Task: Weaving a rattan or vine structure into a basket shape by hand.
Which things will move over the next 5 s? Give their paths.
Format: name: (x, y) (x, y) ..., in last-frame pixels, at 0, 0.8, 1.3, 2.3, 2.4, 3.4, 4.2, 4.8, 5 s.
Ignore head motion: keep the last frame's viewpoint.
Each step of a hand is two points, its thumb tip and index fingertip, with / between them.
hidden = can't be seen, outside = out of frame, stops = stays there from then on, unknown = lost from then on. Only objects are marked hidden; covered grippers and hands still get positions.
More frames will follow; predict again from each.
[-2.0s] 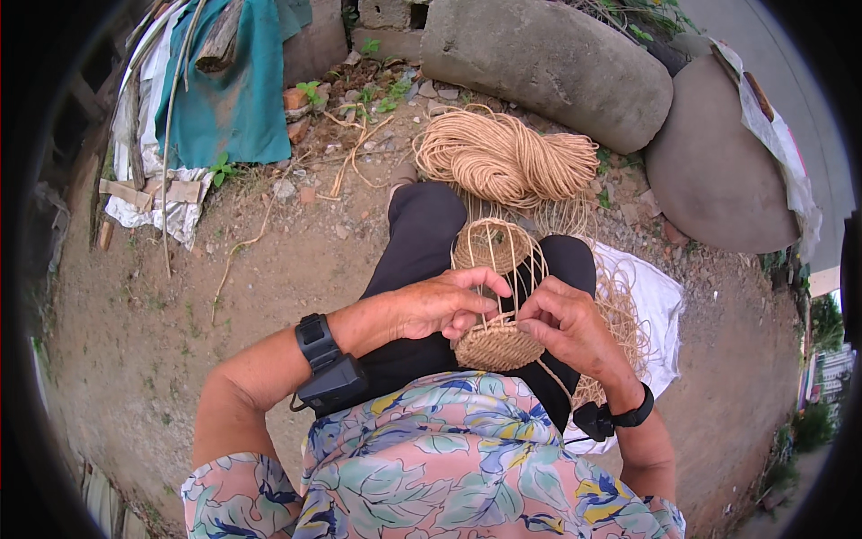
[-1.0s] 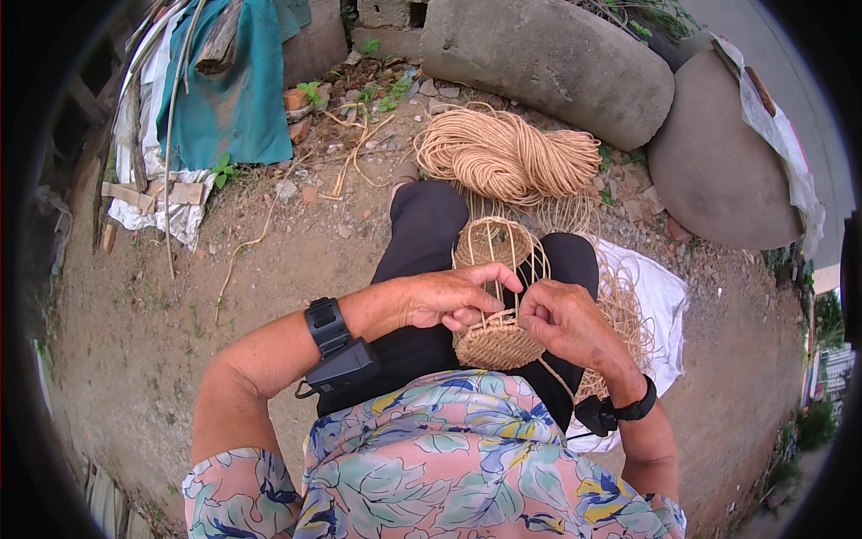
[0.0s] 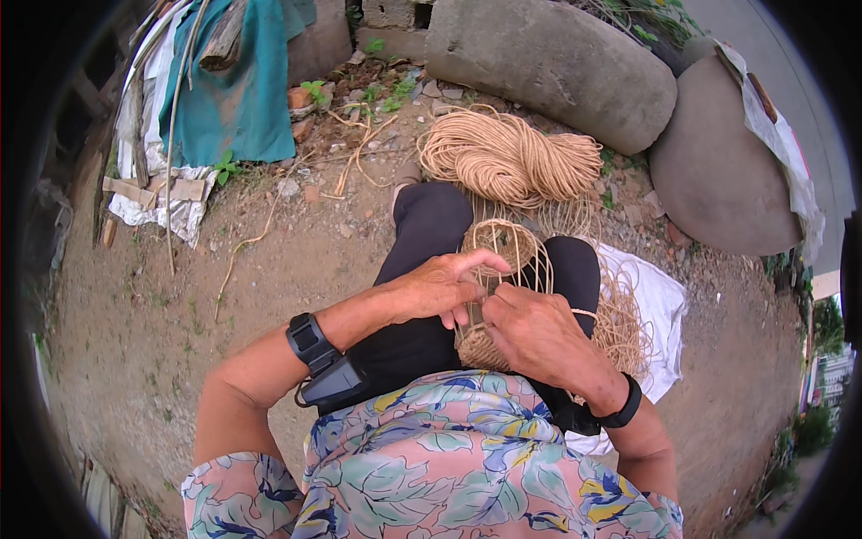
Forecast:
partly woven basket frame: (504, 291) (502, 291) (503, 293) (504, 296) (504, 293) (509, 296) (513, 291) (514, 283) (520, 282)
tan weaving cord: (576, 313) (574, 314) (576, 314) (579, 316) (586, 317) (549, 367) (543, 358) (559, 319) (556, 320)
left hand: (485, 295)/(500, 281) (477, 329)/(485, 307) (482, 325)/(491, 308) (483, 330)/(487, 314) (484, 330)/(488, 315) (474, 335)/(482, 318) (499, 349)/(511, 323) (485, 348)/(487, 319) (504, 345)/(519, 317)
right hand: (497, 325)/(500, 316) (492, 323)/(495, 317) (499, 333)/(485, 312) (518, 330)/(507, 322) (525, 323)/(515, 315) (538, 326)/(535, 319) (549, 331)/(555, 314) (559, 352)/(569, 332) (541, 360)/(555, 352)

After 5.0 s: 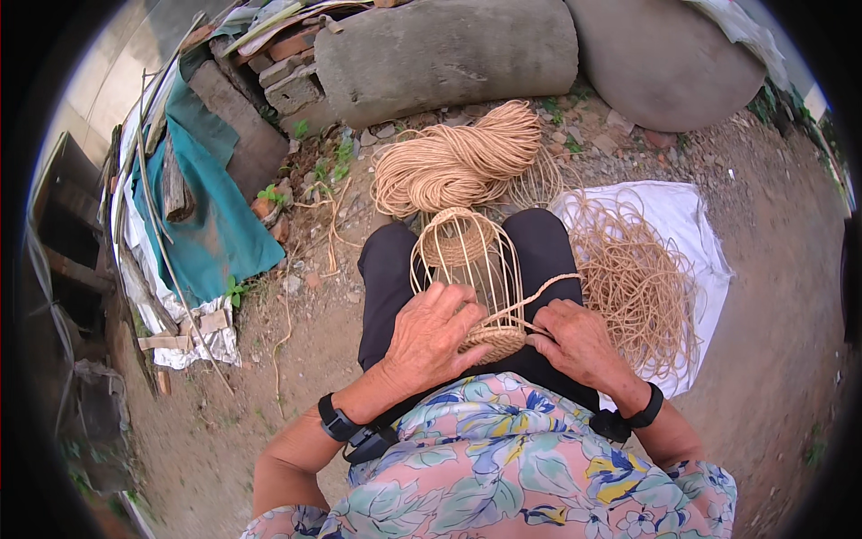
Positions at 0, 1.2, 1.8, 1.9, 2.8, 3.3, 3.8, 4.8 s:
tan weaving cord: (532, 298) (515, 304) (507, 251) (510, 251) (450, 271) (441, 248) (515, 260) (465, 254)
left hand: (482, 346)/(478, 317) (466, 328)/(456, 300) (481, 330)/(477, 303) (482, 333)/(477, 306) (431, 317)/(439, 313) (458, 320)/(454, 320) (471, 343)/(459, 324) (487, 336)/(468, 324)
right hand: (534, 342)/(545, 328) (539, 288)/(523, 302) (485, 276)/(491, 275) (487, 277)/(491, 275) (460, 287)/(488, 291) (438, 263)/(451, 269) (455, 288)/(448, 274) (475, 269)/(482, 274)

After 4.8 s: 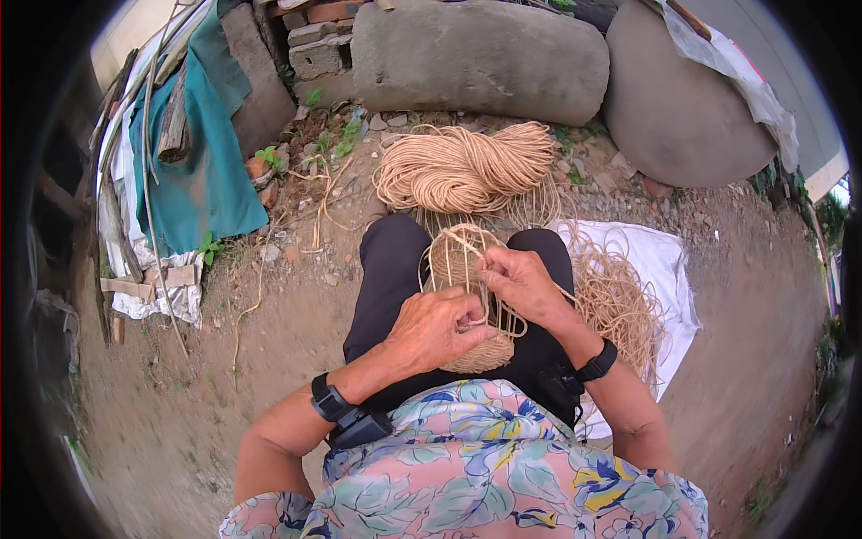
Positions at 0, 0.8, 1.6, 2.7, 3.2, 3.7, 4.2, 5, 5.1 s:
partly woven basket frame: (470, 296) (473, 287) (471, 288) (476, 274) (485, 272) (474, 273) stops
tan weaving cord: (474, 251) (525, 267) (557, 304) (529, 312) (524, 298) (564, 305) (598, 308) (512, 263) (437, 266)
left hand: (483, 335)/(466, 320) (480, 340)/(469, 313) (480, 339)/(471, 313) (479, 331)/(483, 291) (473, 301)/(474, 274) (492, 275)/(492, 270) (495, 295)/(491, 288) (471, 271)/(471, 256) (371, 180)/(376, 164)
right hand: (481, 268)/(486, 274) (478, 282)/(479, 272) (654, 312)/(653, 306) (687, 361)/(692, 365) (534, 314)/(535, 301) (695, 296)/(696, 304) (791, 306)/(790, 322) (479, 311)/(496, 317) (487, 310)/(499, 316)

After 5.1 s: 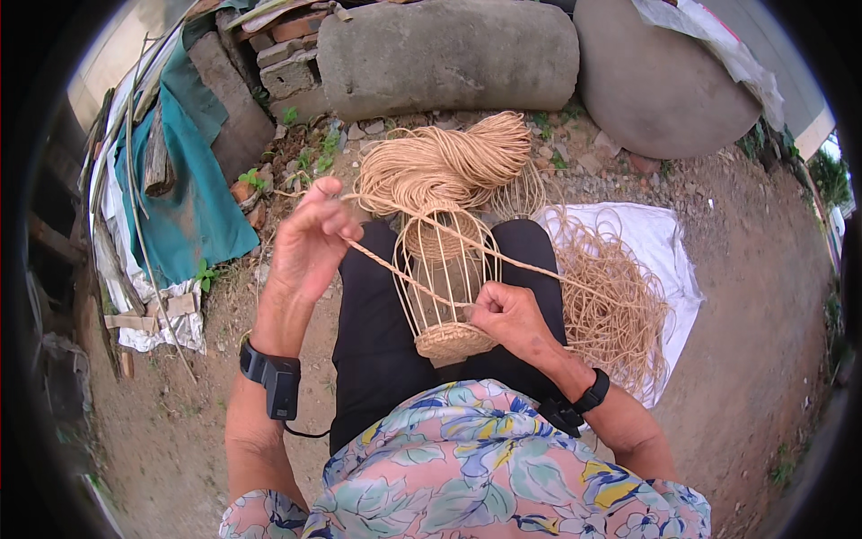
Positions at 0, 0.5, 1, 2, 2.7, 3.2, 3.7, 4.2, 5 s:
partly woven basket frame: (447, 283) (451, 284) (448, 277) (449, 272) (451, 266) (460, 273) (452, 271) stops
tan weaving cord: (411, 279) (473, 284) (463, 245) (483, 305) (489, 272) (457, 257) (474, 307) (463, 295) (491, 266)
left hand: (332, 204)/(337, 187) (390, 282)/(388, 267) (468, 337)/(465, 320) (452, 349)/(448, 329) (462, 343)/(476, 328) (455, 344)/(461, 322) (454, 351)/(460, 328) (456, 353)/(464, 328) (467, 354)/(460, 331)
right hand: (470, 315)/(484, 320) (522, 315)/(536, 324) (474, 266)/(482, 266) (516, 315)/(525, 313) (507, 273)/(510, 274) (477, 261)/(478, 252) (493, 314)/(505, 305) (484, 301)/(498, 300) (524, 265)/(535, 262)

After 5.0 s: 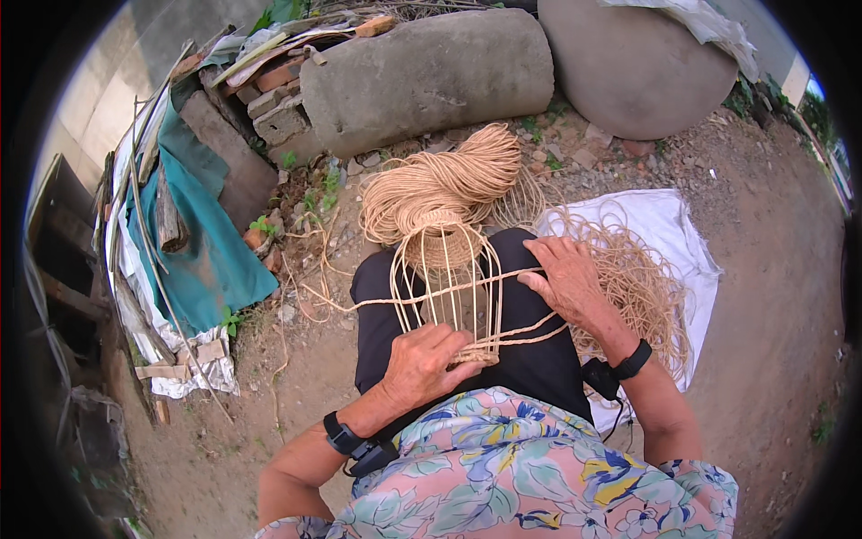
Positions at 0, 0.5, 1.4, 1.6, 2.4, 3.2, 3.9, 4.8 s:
partly woven basket frame: (446, 290) (442, 292) (442, 291) (438, 290) (445, 295) (449, 308) (438, 305) (435, 304)
tan weaving cord: (492, 279) (517, 263) (464, 296) (509, 262) (517, 287) (479, 318) (449, 256) (490, 309)
left hand: (477, 365)/(466, 344) (476, 366)/(464, 347) (476, 368)/(464, 348) (472, 367)/(460, 348) (477, 368)/(468, 345) (426, 348)/(434, 346) (445, 342)/(438, 343) (453, 358)/(438, 342)
right hand: (522, 273)/(534, 268) (591, 264)/(598, 251) (494, 305)/(508, 290) (562, 253)/(581, 264) (560, 278)/(570, 280) (528, 329)/(492, 323) (437, 269)/(430, 276) (523, 318)/(513, 314)

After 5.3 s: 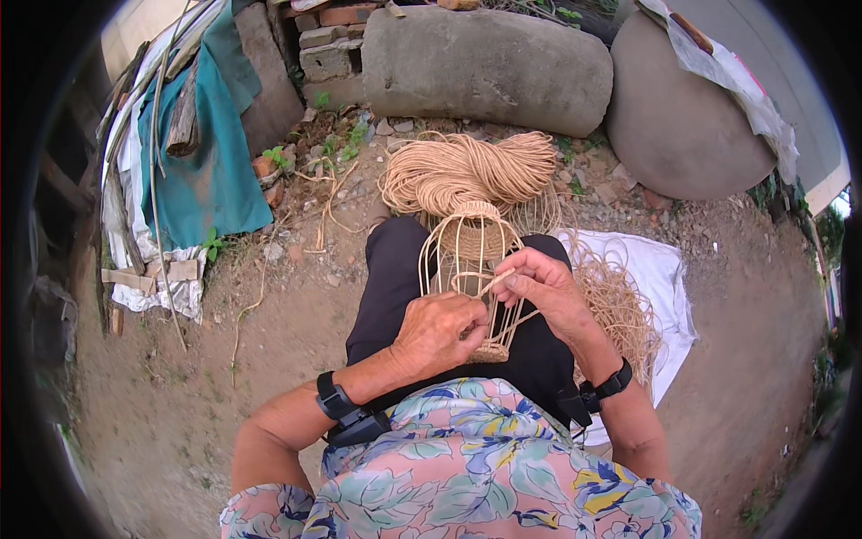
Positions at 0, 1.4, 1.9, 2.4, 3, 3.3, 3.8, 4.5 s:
partly woven basket frame: (471, 283) (474, 283) (473, 283) (473, 280) (473, 280) (475, 282) (474, 249) (471, 277)
tan weaving cord: (498, 280) (454, 284) (497, 290) (521, 275) (535, 272) (501, 276) (537, 288) (514, 314)
left hand: (482, 329)/(476, 326) (376, 161)/(382, 149) (426, 300)/(429, 291) (481, 319)/(476, 316) (475, 311)/(477, 307) (474, 304)/(479, 299) (448, 278)/(459, 272) (445, 290)/(455, 291)
right hand: (510, 273)/(503, 272) (502, 333)/(512, 325) (545, 302)/(550, 302) (573, 293)/(583, 289) (612, 300)/(622, 291) (528, 293)/(537, 287) (650, 329)/(653, 327) (527, 312)/(533, 310)

